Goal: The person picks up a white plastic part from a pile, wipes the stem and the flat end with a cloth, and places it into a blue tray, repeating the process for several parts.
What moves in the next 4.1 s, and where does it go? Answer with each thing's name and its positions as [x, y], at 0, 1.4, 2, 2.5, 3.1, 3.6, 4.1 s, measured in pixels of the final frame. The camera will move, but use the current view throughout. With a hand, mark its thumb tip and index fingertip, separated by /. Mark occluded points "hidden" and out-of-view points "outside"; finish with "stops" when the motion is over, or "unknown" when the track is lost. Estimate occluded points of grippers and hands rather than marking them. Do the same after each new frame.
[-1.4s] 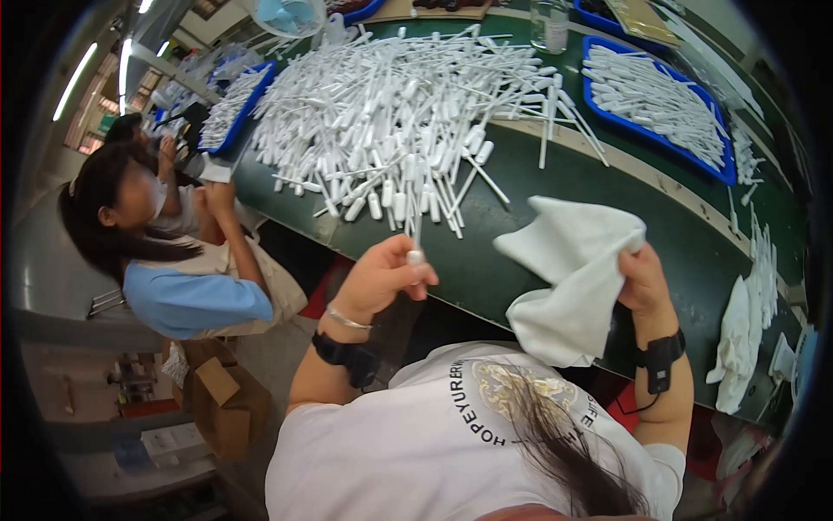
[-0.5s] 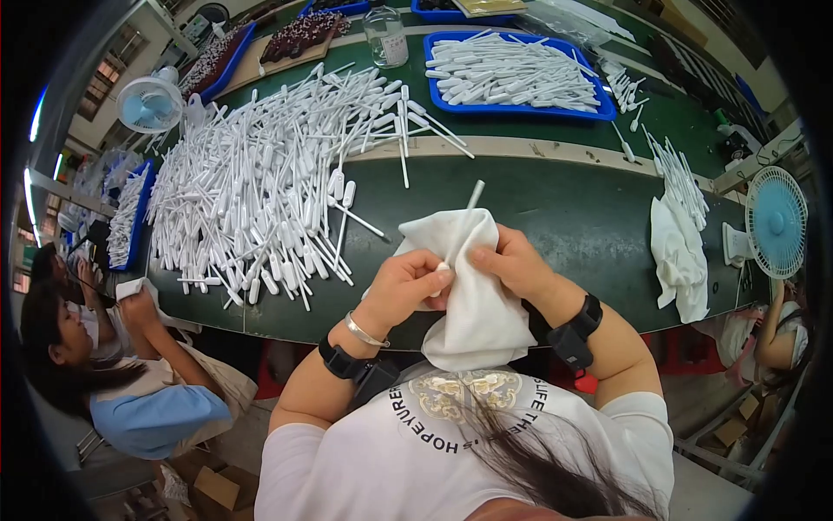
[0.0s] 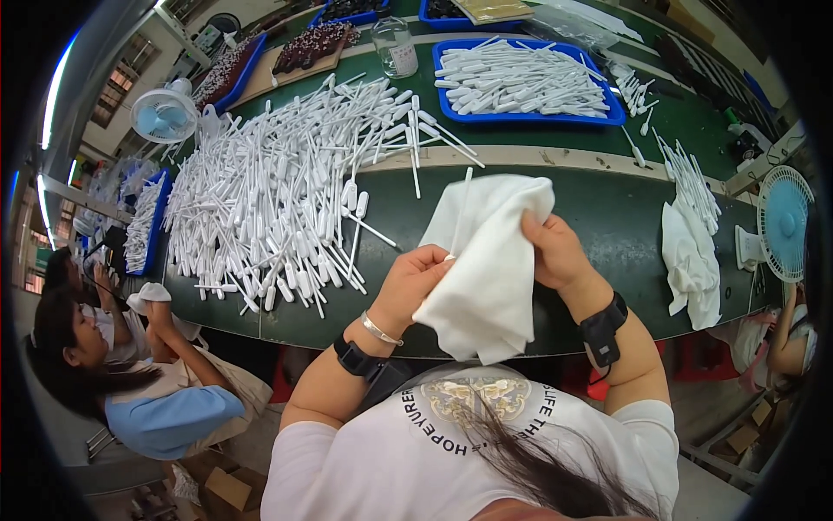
white wiping cloth: [488, 264] [495, 268] [506, 252] [471, 291] [475, 306] [482, 317] [478, 322]
white plastic part with stem and flat end: [459, 221] hidden [471, 249] [494, 232] [428, 256] [445, 269] [442, 267]
left hand: [452, 262]/[458, 267] [468, 277]/[491, 278] [445, 249]/[469, 264] [463, 253]/[477, 276] [413, 240]/[425, 250] [448, 261]/[448, 258] [438, 258]/[442, 263]
right hand: [510, 230]/[492, 230] [513, 251]/[503, 212] [530, 232]/[519, 208] [477, 261]/[467, 255] [471, 282]/[470, 267] [470, 286]/[464, 279] [465, 288]/[459, 278]

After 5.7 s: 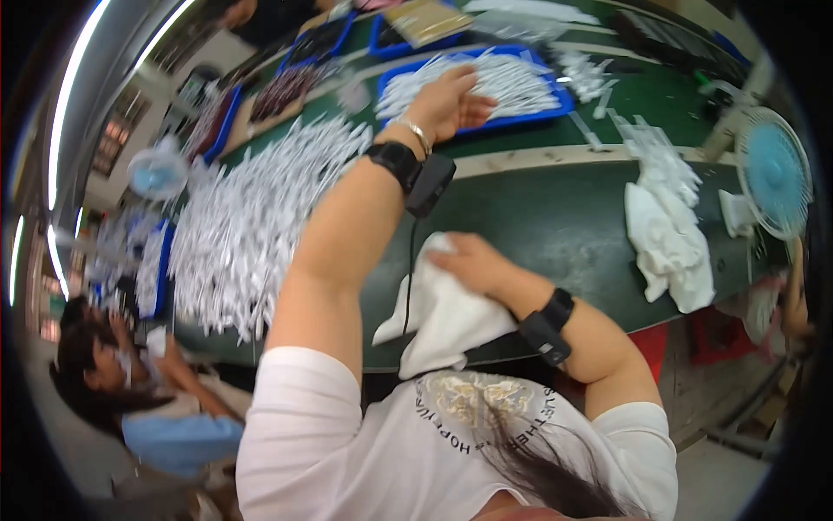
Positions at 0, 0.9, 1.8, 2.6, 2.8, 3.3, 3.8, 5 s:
white wiping cloth: [440, 313] [446, 307] [439, 299] [434, 297] [448, 284] [455, 279] [437, 306] [429, 314]
white plastic part with stem and flat end: hidden [315, 228] [445, 250] [443, 242] [451, 244] [421, 294] [444, 243] [362, 268]
left hand: [475, 78]/[482, 77] [316, 242]/[318, 240] [434, 291]/[437, 294] [436, 291]/[441, 289] [429, 285]/[441, 293] [421, 281]/[438, 298] [415, 273]/[438, 284] [365, 260]/[373, 265]
right hand: [430, 257]/[428, 259] [444, 249]/[438, 252] [439, 249]/[432, 251] [442, 243]/[435, 241] [450, 240]/[441, 240] [477, 220]/[466, 215] [437, 257]/[426, 256] [422, 284]/[425, 276]

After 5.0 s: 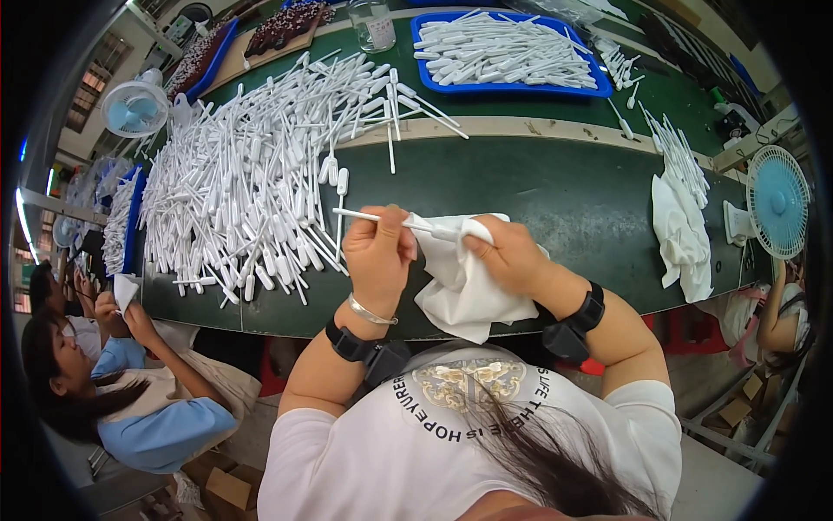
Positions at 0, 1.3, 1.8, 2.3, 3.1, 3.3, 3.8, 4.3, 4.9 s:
white wiping cloth: [466, 280] [483, 246] [484, 249] [487, 246] [496, 238] [482, 249] [477, 251] [481, 267] [478, 267]
white plastic part with stem and flat end: [401, 223] [555, 45] hidden hidden hidden hidden hidden hidden hidden
white plastic part with stem and flat end: [341, 204] hidden hidden [340, 205] [463, 179] [471, 184] [497, 207] [499, 198] [505, 200]
left hand: [401, 214]/[408, 220] [569, 54]/[566, 57] [526, 44]/[526, 50] [331, 182]/[343, 174] [457, 223]/[460, 225] [458, 220]/[460, 226] [474, 244]/[475, 237] [467, 234]/[482, 250] [468, 224]/[481, 245]
right hand: [461, 246]/[461, 237] [495, 174]/[484, 184] [489, 179]/[481, 189] [497, 185]/[488, 192] [514, 177]/[492, 175] [496, 197]/[488, 186] [478, 226]/[468, 223] [487, 214]/[474, 214] [481, 225]/[469, 217]

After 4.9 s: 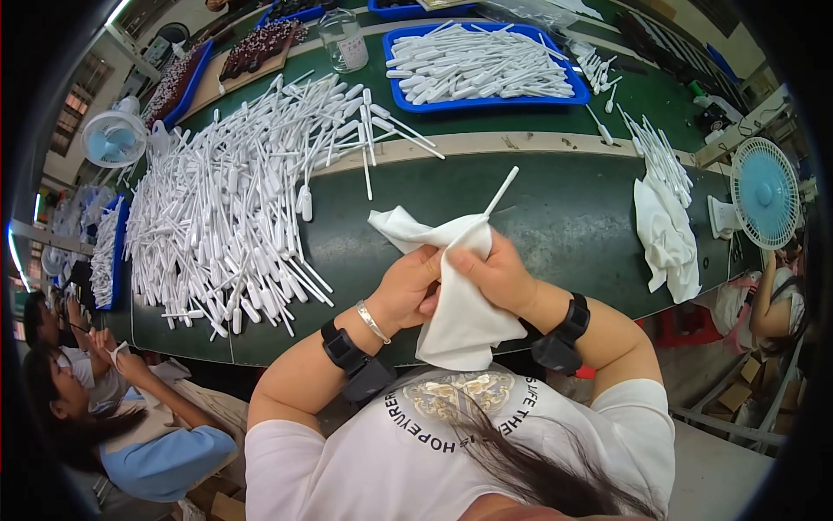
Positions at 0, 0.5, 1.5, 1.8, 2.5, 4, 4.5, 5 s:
white wiping cloth: [458, 293] [455, 315] [453, 318] [468, 322] [519, 228] [482, 294] [478, 289] [472, 295]
white plastic part with stem and flat end: [482, 221] [423, 256] [411, 250] [423, 260] [534, 165] hidden hidden hidden
white plastic part with stem and flat end: hidden hidden hidden hidden hidden hidden [460, 226] [479, 232]
left hand: [445, 250]/[460, 269] [405, 237]/[415, 247] [395, 233]/[402, 241] [387, 243]/[390, 244] [477, 161]/[476, 166] [317, 164]/[316, 163] [442, 256]/[449, 256] [443, 265]/[446, 256]
right hand: [458, 251]/[446, 242] [442, 270]/[444, 266] [434, 271]/[439, 259] [444, 277]/[451, 268] [531, 175]/[512, 179] [465, 232]/[464, 240] [475, 220]/[466, 218] [470, 232]/[468, 230]

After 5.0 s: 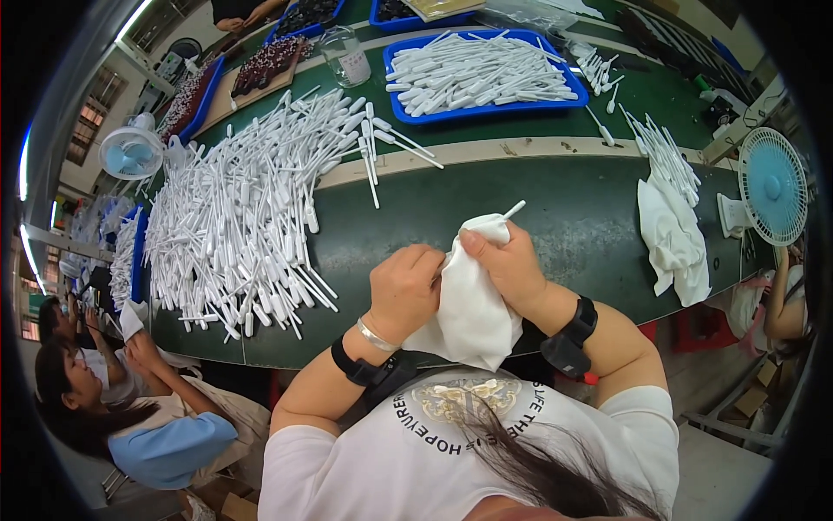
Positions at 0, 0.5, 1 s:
white plastic part with stem and flat end: [476, 238] [445, 223] [442, 232]
left hand: [442, 271]/[444, 262] [440, 273]/[438, 272] [441, 271]/[448, 280]
right hand: [465, 238]/[465, 237] [458, 252]/[458, 244] [475, 262]/[467, 255]

